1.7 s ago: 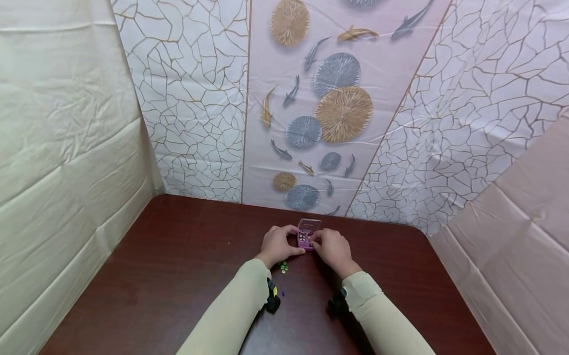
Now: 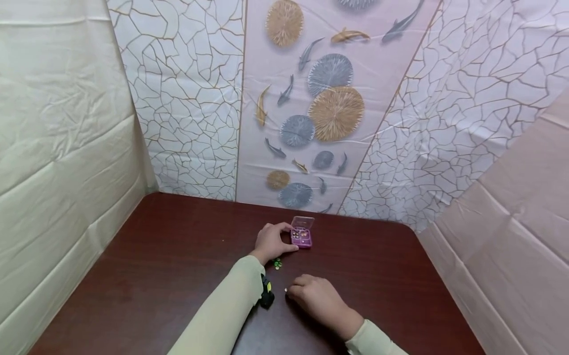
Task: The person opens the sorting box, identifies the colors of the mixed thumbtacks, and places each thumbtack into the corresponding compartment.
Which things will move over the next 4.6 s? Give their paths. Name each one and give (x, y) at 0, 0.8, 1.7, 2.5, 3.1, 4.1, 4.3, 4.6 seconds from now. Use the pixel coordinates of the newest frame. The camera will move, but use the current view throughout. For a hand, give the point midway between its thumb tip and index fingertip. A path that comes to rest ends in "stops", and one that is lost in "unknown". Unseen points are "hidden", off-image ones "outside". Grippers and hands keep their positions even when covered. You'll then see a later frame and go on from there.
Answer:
purple thumbtack: (286, 291) (286, 287) (306, 240) hidden hidden hidden hidden hidden
green thumbtack: hidden hidden hidden hidden (277, 260) (276, 259) (276, 260) (284, 247)
left hand: (301, 237) (301, 237) (302, 237) (303, 237) (303, 236) (284, 258) (283, 257) (292, 245)
right hand: (294, 292) (293, 284) (312, 239) stops

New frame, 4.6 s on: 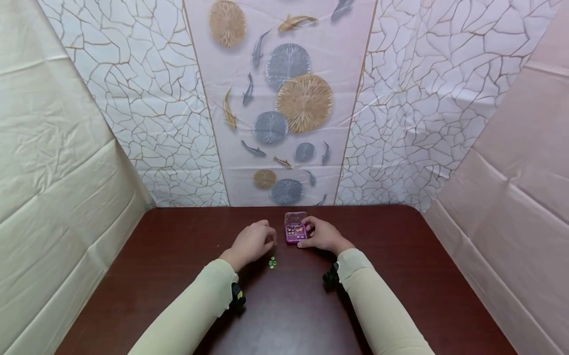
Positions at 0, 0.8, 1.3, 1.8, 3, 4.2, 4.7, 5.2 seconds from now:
left hand: (280, 243) (294, 234) (294, 234) (283, 249) (296, 237) (289, 244) (282, 263) (281, 257)

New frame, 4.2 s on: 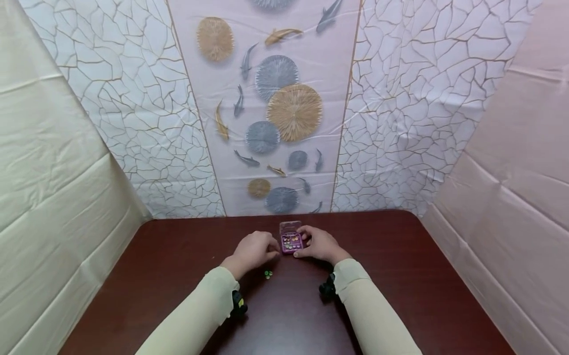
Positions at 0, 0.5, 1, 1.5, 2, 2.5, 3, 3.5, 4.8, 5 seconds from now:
green thumbtack: (266, 272) (267, 270) (269, 268) (270, 267) (271, 267) (284, 246) (287, 245) (287, 245) hidden hidden
green thumbtack: (271, 273) (271, 273) (271, 273) (271, 273) (271, 273) (271, 273) (271, 273) (271, 273) (278, 264) (279, 263)
left hand: (284, 252) (277, 272) (277, 266) (277, 261) (277, 265) (290, 248) (293, 247) (292, 247) (281, 270) (285, 263)

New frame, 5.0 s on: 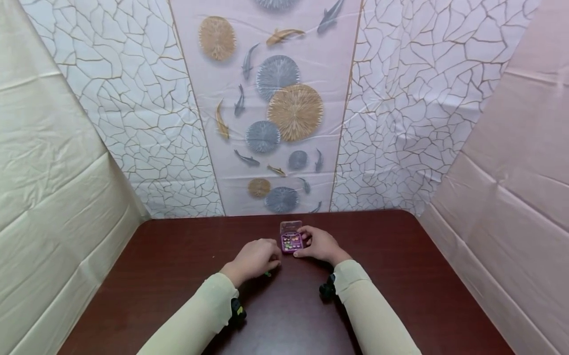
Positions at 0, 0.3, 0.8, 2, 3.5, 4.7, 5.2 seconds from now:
green thumbtack: (279, 262) (287, 250) hidden hidden hidden hidden hidden
left hand: (286, 262) (292, 251) (296, 246) (279, 264) (291, 243) (278, 260) (279, 262)

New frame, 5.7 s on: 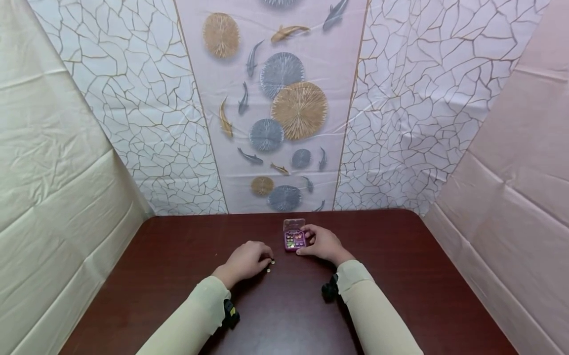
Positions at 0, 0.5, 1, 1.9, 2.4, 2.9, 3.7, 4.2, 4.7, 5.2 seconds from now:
green thumbtack: (273, 262) (277, 257) (289, 242) hidden hidden hidden hidden hidden hidden hidden
green thumbtack: (269, 270) (269, 270) (269, 270) (269, 270) (269, 270) (275, 261) (284, 248) (292, 243) hidden hidden
left hand: (279, 259) (284, 255) (296, 242) (297, 242) (280, 260) (275, 270) (291, 247) (297, 245) stops

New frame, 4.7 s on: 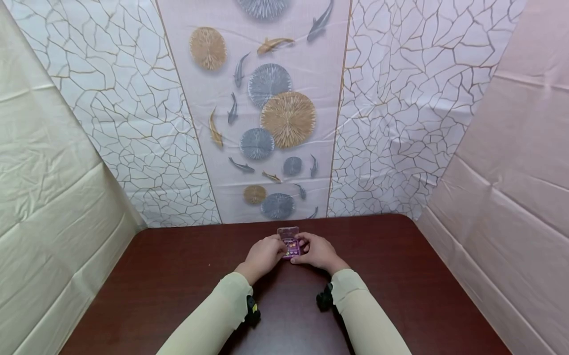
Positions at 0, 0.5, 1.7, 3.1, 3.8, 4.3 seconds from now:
left hand: (292, 252) (289, 251) (287, 229) (284, 252) (284, 254) unknown

